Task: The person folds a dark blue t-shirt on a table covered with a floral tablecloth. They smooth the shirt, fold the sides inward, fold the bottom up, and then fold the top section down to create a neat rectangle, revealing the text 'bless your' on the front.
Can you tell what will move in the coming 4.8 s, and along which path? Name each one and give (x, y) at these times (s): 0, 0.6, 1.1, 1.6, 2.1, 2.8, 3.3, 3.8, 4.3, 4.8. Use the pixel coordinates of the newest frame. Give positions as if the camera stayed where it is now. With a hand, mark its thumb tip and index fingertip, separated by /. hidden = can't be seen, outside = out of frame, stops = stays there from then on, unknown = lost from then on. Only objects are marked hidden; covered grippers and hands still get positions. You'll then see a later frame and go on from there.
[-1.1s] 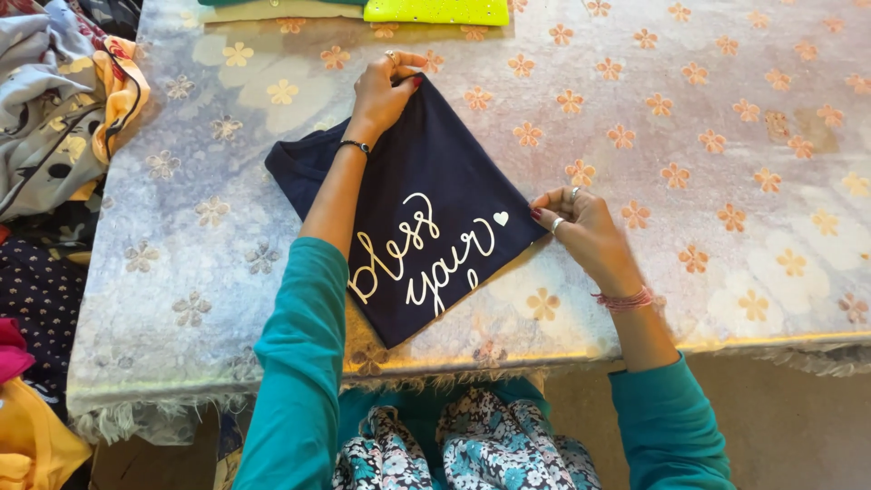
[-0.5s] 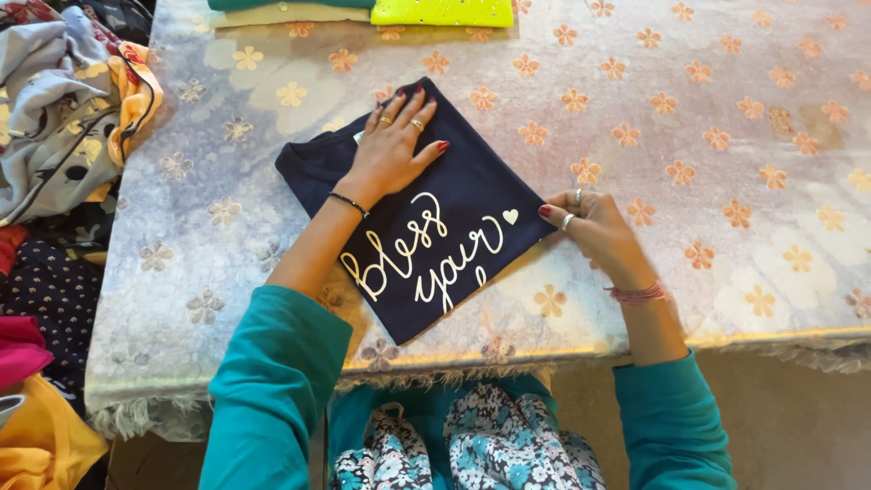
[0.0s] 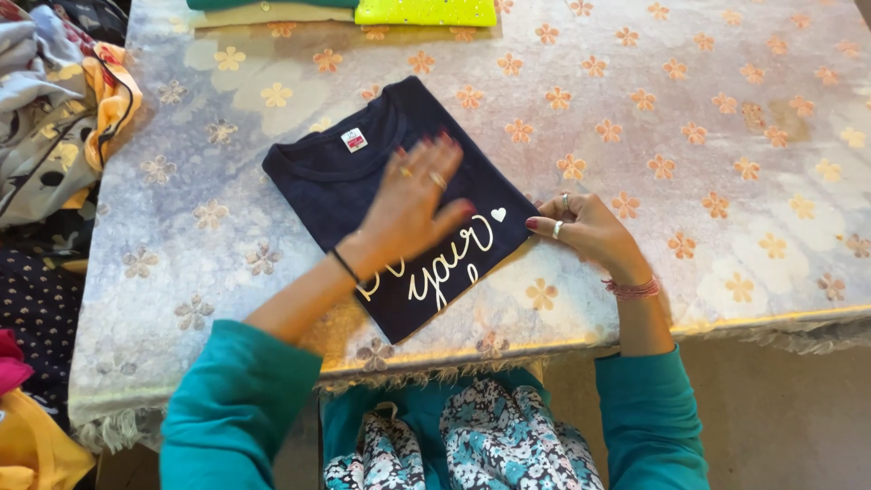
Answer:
dark blue printed t-shirt: (401, 201) (408, 209) (411, 208) (419, 208) (419, 202) (490, 198) (473, 172) stops
left hand: (467, 209)/(453, 149) (485, 308)/(498, 245) (411, 190)/(361, 140) (317, 168)/(279, 146) (313, 164)/(287, 132) (345, 47)/outside (380, 132)/(363, 130) (406, 156)/(380, 128) (413, 161)/(394, 105) (411, 123)/(395, 81)
right hand: (531, 221)/(536, 223) (543, 194)/(556, 162) (448, 201)/(451, 151) (449, 157)/(477, 120) (446, 123)/(451, 107) (600, 98)/(606, 73) (542, 139)/(545, 123) (539, 158)/(545, 99) (523, 163)/(528, 111) (528, 165)/(525, 117)

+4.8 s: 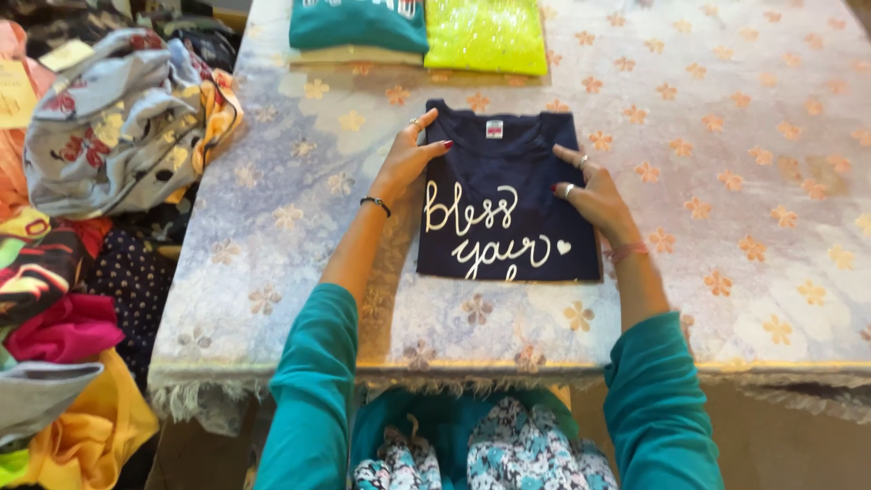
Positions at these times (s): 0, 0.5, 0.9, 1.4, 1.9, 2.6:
dark blue printed t-shirt: (506, 192) (502, 190) (500, 189) (501, 188) (502, 185) (507, 170)
left hand: (450, 148)/(438, 113) (444, 169)/(440, 141) (441, 192)/(439, 144) (441, 196)/(435, 137) (446, 193)/(441, 126) (444, 175)/(439, 107)
right hand: (555, 190)/(554, 147) (553, 192)/(552, 161) (559, 202)/(548, 157) (561, 205)/(552, 147) (564, 201)/(561, 137) (571, 181)/(570, 116)

